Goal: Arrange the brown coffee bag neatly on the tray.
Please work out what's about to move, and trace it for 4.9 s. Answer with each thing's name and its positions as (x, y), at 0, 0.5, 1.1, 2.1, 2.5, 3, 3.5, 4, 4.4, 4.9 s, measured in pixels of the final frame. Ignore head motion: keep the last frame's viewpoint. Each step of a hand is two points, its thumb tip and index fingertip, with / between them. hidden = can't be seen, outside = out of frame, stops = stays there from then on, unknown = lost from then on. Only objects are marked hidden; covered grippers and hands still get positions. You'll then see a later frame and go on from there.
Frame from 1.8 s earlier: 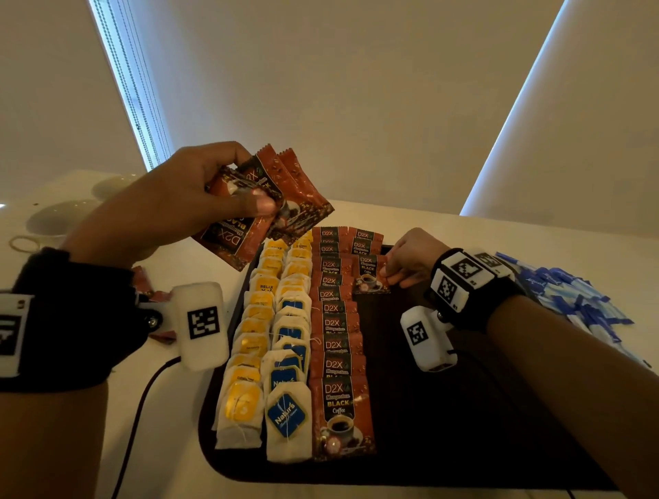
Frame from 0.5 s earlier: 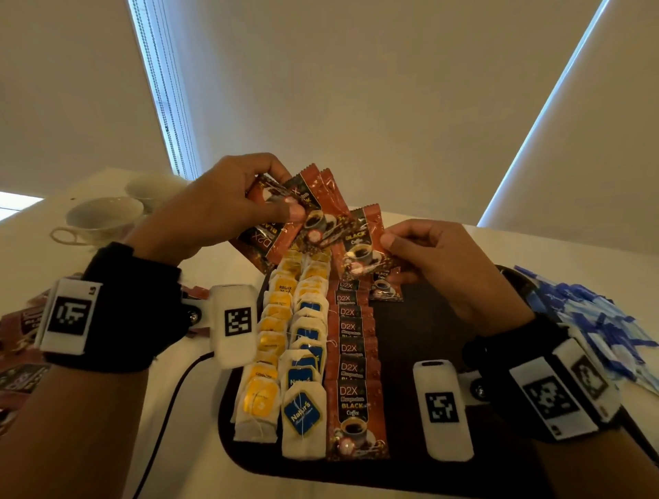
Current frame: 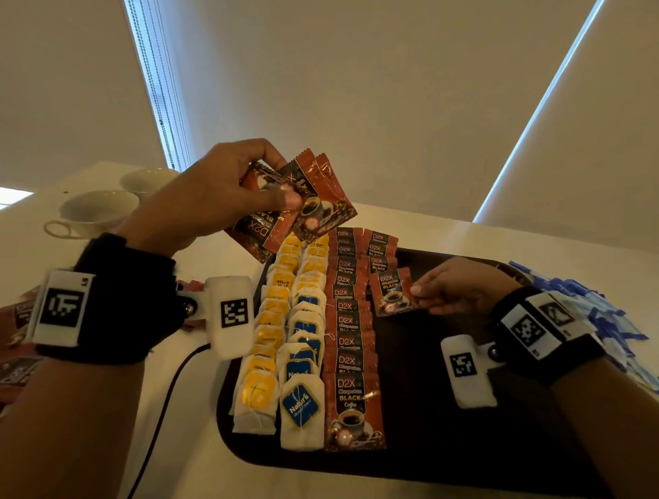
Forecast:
bunch of brown coffee sachets: (286, 208) (286, 211) (294, 231) (289, 224) (291, 225) (291, 230) (300, 253) (292, 246) (278, 200) (284, 203)
brown coffee sachet: hidden hidden (350, 212) (398, 294) (397, 300) stops
brown coffee sachet: hidden hidden hidden (335, 217) (337, 218) (342, 222) (359, 245) (361, 243) (368, 248) (400, 329)
left hand: (305, 187)/(296, 172) (306, 193)/(297, 177) (322, 215)/(312, 200) (314, 202)/(307, 193) (319, 204)/(309, 194) (324, 209)/(315, 198) (347, 238)/(343, 221) (336, 234)/(346, 207) (310, 168)/(306, 148) (318, 173)/(317, 152)
right hand: (414, 293)/(409, 292) (404, 294)/(403, 293) (372, 219)/(363, 229) (409, 287)/(410, 290) (409, 301)/(411, 304) (408, 256)/(409, 260) (380, 239)/(376, 237) (377, 250)/(379, 246) (389, 257)/(391, 251) (419, 330)/(422, 330)

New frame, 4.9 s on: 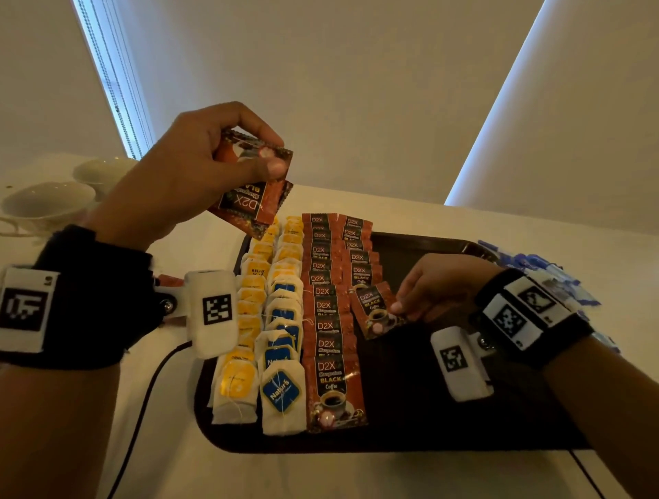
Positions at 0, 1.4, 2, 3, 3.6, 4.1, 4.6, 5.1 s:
bunch of brown coffee sachets: (252, 187) (289, 234) (290, 239) hidden hidden hidden hidden hidden
brown coffee sachet: (377, 310) (368, 298) (368, 298) (368, 298) (368, 298) hidden hidden hidden
brown coffee sachet: hidden (294, 196) (330, 219) (352, 205) (393, 327) (376, 324) (378, 319) (373, 314)
brown coffee sachet: hidden hidden hidden (272, 257) (254, 253) (256, 257) (259, 258) (263, 260)
left hand: (286, 154)/(284, 133) (329, 204)/(331, 184) (336, 216)/(336, 185) (337, 210)/(341, 197) (332, 212)/(322, 199) (334, 220)/(324, 207) stops
right hand: (395, 310)/(398, 310) (314, 226)/(315, 221) (331, 242)/(336, 224) (358, 212)/(359, 201) (405, 308)/(408, 309) (393, 311)/(394, 303) (391, 306)/(391, 298) (375, 267)/(388, 266)

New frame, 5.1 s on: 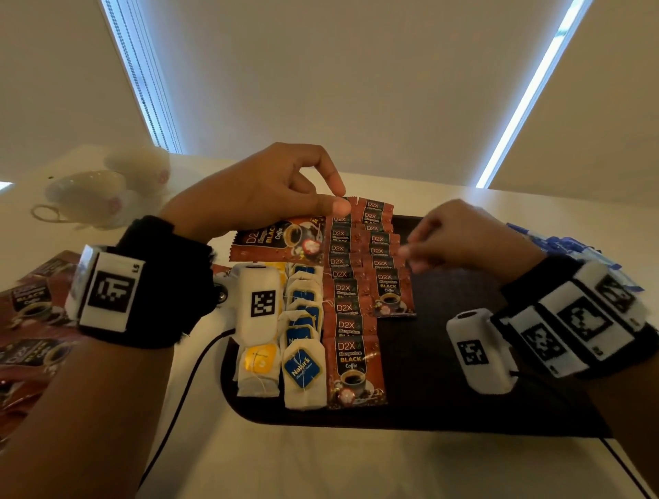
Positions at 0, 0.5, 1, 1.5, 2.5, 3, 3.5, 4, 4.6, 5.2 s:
brown coffee sachet: (278, 241) (345, 209) (381, 247) (395, 312) stops
handful of brown coffee sachets: hidden hidden hidden hidden (8, 378) (8, 378) (85, 336) (134, 320) (140, 284) (324, 178)
left hand: (353, 203)/(344, 191) (345, 214)/(349, 176) (361, 211)/(364, 180) (344, 192)/(347, 161) (347, 182)/(344, 158) (46, 481)/(116, 289) (70, 409)/(81, 265) (139, 383)/(168, 276) (139, 294)/(158, 264) (346, 201)/(343, 189)
right hand: (393, 249)/(406, 249) (360, 216)/(359, 219) (395, 247)/(397, 247) (418, 308)/(419, 310) (379, 268)/(386, 267) (441, 241)/(386, 221) (496, 194)/(443, 188) (480, 194)/(460, 187) (542, 202)/(449, 189) (352, 183)/(319, 214)

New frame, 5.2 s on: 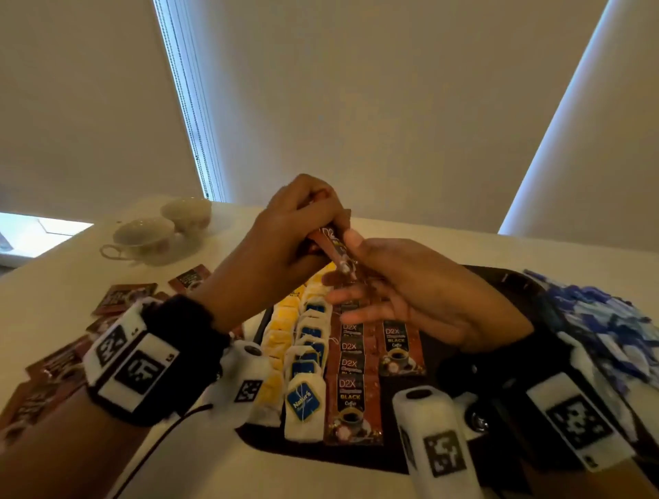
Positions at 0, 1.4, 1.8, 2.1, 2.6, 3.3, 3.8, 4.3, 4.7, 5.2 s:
handful of brown coffee sachets: (321, 233) (264, 176) (279, 187) (287, 193) (333, 243) (323, 227) (340, 243) (308, 215) (296, 210) (302, 216)
brown coffee sachet: (339, 252) (403, 369) (402, 363) (399, 368) (392, 367) (392, 367) (392, 367) (392, 367) (392, 367) hidden
brown coffee sachet: hidden hidden hidden hidden (347, 264) (381, 274) (377, 272) (411, 319) (409, 394) (400, 389)
left hand: (345, 250)/(344, 239) (285, 177)/(298, 153) (298, 190)/(313, 167) (304, 196)/(321, 175) (360, 261)/(374, 237) (337, 227)/(362, 219) (376, 251)/(360, 253) (344, 218)/(344, 218) (338, 213)/(340, 206) (343, 223)/(345, 213)
right hand: (347, 235)/(324, 259) (423, 360)/(424, 350) (417, 354)/(419, 346) (415, 341)/(422, 334) (370, 233)/(349, 250) (395, 255)/(381, 256) (386, 272)/(389, 253) (433, 326)/(434, 322) (433, 391)/(428, 374) (417, 388)/(418, 380)

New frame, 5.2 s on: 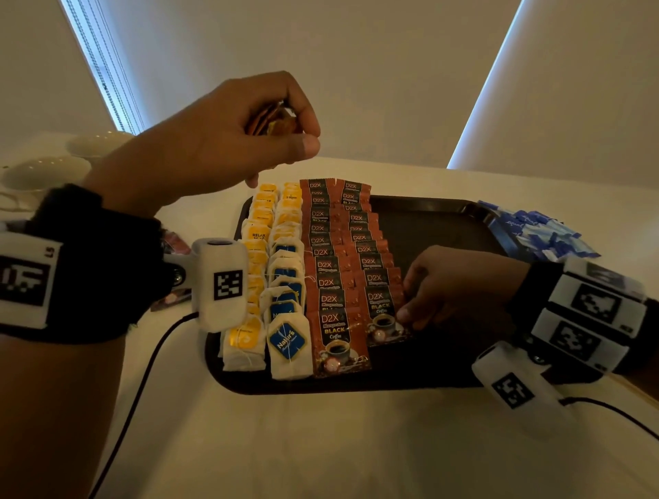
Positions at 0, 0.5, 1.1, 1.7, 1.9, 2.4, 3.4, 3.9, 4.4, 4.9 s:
handful of brown coffee sachets: (274, 120) (288, 146) (322, 172) (301, 168) (313, 170) (306, 161) (302, 165) (300, 165) (312, 174) (316, 171)
brown coffee sachet: hidden hidden (331, 179) (344, 213) (357, 217) (405, 338) (389, 331) (384, 315) stops
left hand: (322, 135)/(320, 126) (317, 146)/(347, 123) (361, 219)/(370, 169) (353, 190)/(350, 176) (350, 195)/(360, 181) (345, 195)/(358, 162) (344, 197)/(353, 164) (336, 198)/(350, 163) (334, 198)/(363, 177) (355, 211)/(348, 192)
right hand: (397, 314)/(395, 307) (367, 190)/(367, 203) (350, 154)/(325, 202) (367, 210)/(360, 210) (367, 229)/(369, 222) (416, 342)/(408, 303) (373, 338)/(351, 285) (370, 323)/(351, 276) (356, 254)/(357, 227) (354, 154)/(329, 223)

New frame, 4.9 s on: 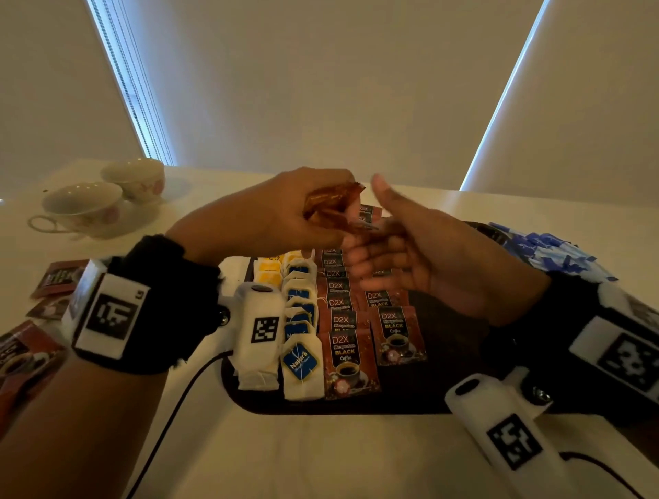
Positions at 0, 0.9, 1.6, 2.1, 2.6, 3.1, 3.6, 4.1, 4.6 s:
handful of brown coffee sachets: (332, 202) (325, 190) hidden hidden hidden hidden hidden hidden hidden
brown coffee sachet: (350, 223) (381, 237) (417, 349) (401, 351) (399, 338) (404, 342) (404, 342) (404, 342) hidden
brown coffee sachet: hidden hidden (325, 197) (326, 204) (325, 208) (347, 244) (396, 283) (412, 352) (404, 354)
brown coffee sachet: (349, 363) (349, 363) (349, 363) (349, 363) (349, 363) (349, 363) (349, 363) (349, 363) (349, 340)
left hand: (367, 239)/(361, 221) (370, 235)/(348, 207) (361, 243)/(355, 215) (356, 249)/(352, 222) (355, 253)/(353, 225) (358, 279)/(362, 247) (376, 261)/(373, 264) (372, 304)/(381, 286) (363, 457)/(325, 401)
right hand: (367, 187)/(342, 249) (382, 247)/(370, 233) (421, 339)/(414, 322) (397, 343)/(401, 314) (393, 328)/(398, 302) (384, 202)/(362, 261) (408, 275)/(396, 276) (402, 330)/(405, 311) (400, 389)/(387, 329)

